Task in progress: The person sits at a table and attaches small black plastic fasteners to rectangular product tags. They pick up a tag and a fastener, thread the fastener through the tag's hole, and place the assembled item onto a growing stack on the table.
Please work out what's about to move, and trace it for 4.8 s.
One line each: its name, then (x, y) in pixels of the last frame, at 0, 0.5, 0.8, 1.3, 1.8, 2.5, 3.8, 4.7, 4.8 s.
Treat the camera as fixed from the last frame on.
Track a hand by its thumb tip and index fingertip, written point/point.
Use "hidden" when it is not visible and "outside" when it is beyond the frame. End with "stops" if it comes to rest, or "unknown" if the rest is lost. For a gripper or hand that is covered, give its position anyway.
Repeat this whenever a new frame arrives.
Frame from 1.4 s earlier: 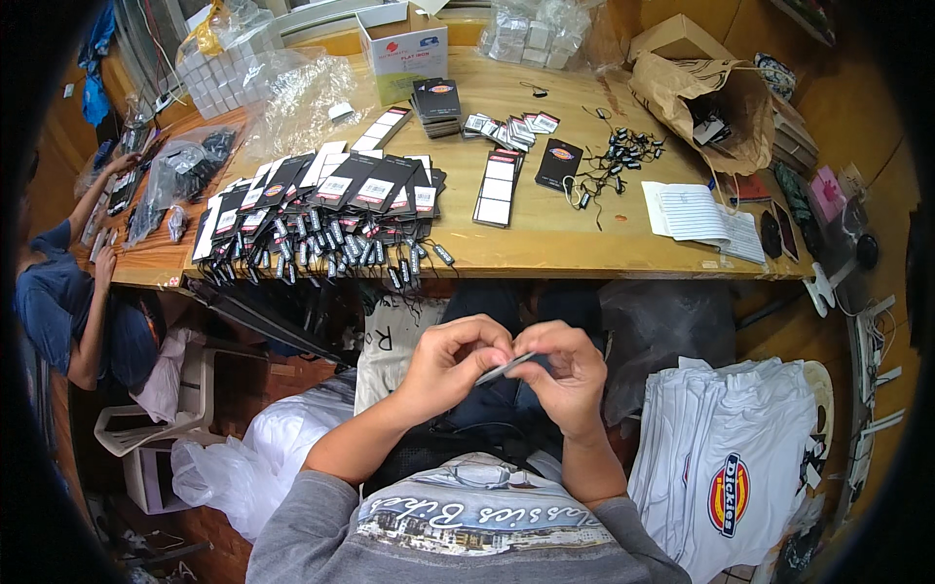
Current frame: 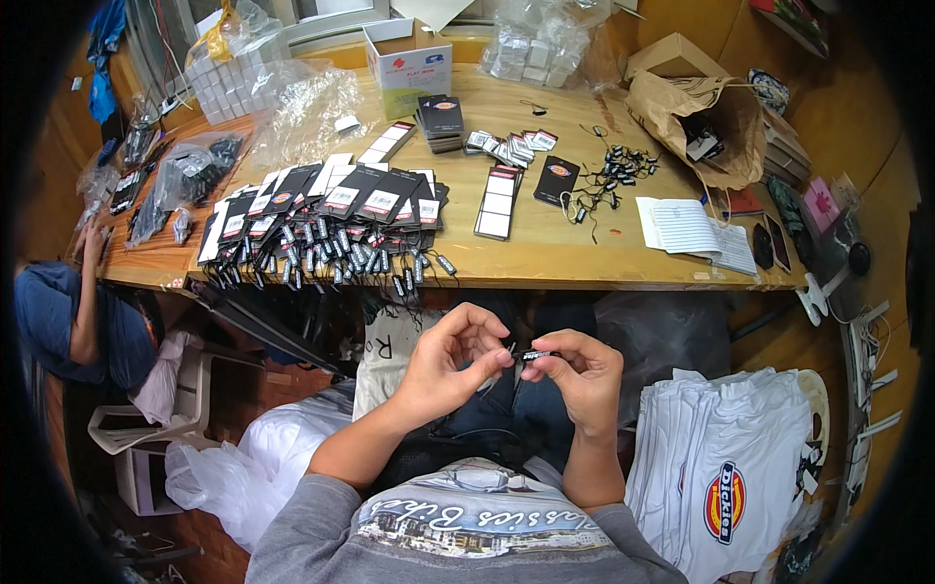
assembled tag set with black fastener: (511, 372) (498, 385) (504, 376) (424, 408) (294, 191) (309, 179) stops
black Dickies logo tag: (557, 180) (557, 180) (557, 180) (557, 180) (557, 180) (557, 189) (506, 172) (482, 208) (478, 215)
long white panelled tag: (498, 201) (498, 201) (498, 201) (498, 201) (498, 201) (500, 205) (517, 157) (511, 184) (511, 197)
left hand: (507, 354)/(500, 333) (512, 369)/(510, 322) (513, 379)/(512, 329) (441, 403)/(457, 385) (276, 199)/(292, 186) (498, 220)/(500, 163) (506, 122)/(499, 118) (487, 157)/(469, 150) (494, 166)/(471, 153)
right hand: (537, 358)/(536, 343) (532, 365)/(531, 359) (524, 368)/(523, 361) (490, 371)/(481, 356) (372, 316)/(364, 301) (556, 191)/(569, 165) (520, 114)/(520, 115) (544, 154)/(563, 143) (549, 156)/(568, 143)

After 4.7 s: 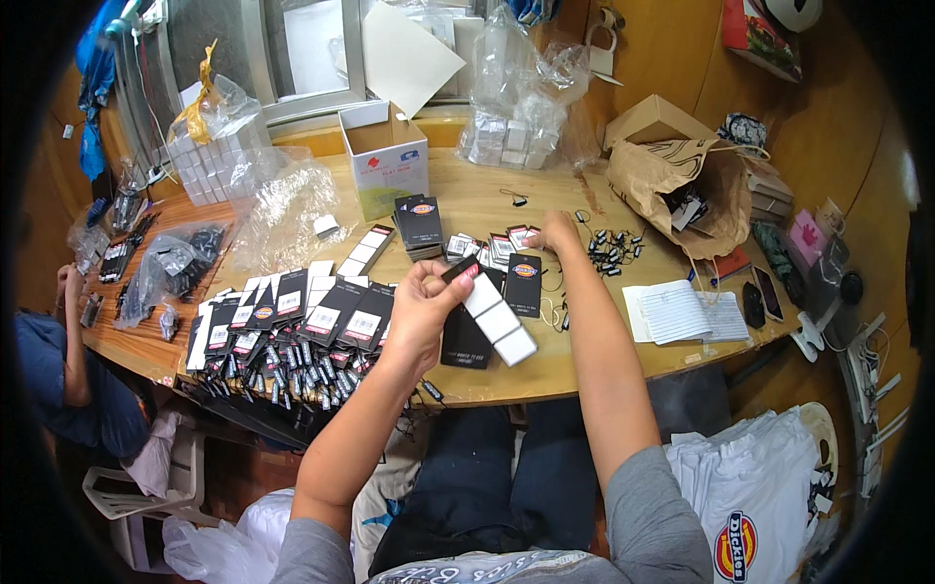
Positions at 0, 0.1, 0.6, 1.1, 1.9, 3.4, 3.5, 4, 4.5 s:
black Dickies logo tag: (466, 333) (463, 342) (466, 351) (495, 374) (518, 441) (530, 406) (539, 393) (520, 447) (493, 453)
long white panelled tag: (494, 314) (495, 329) (501, 340) (546, 373) (516, 451) hidden hidden hidden hidden
small barcode tag with red stripe: (522, 238) (528, 241) (535, 265) (566, 328) (522, 423) (543, 380) (553, 365) (532, 426) (500, 429)
black plastic string fastener: hidden hidden hidden hidden hidden (575, 268) (563, 283) (552, 368) (608, 433)
left hand: (468, 279)/(450, 270) (476, 290)/(452, 273) (491, 306)/(468, 298) (483, 327)/(486, 317) (514, 410)/(513, 397) (533, 361)/(536, 357) (543, 347)/(546, 341) (524, 408)/(526, 401) (489, 421)/(484, 412)
right hand: (528, 245)/(547, 230) (532, 246)/(551, 229) (530, 258)/(529, 238) (558, 330)/(561, 318) (532, 410)/(547, 396) (584, 266)/(578, 245) (575, 285)/(568, 258) (632, 273)/(624, 262) (615, 398)/(612, 397)

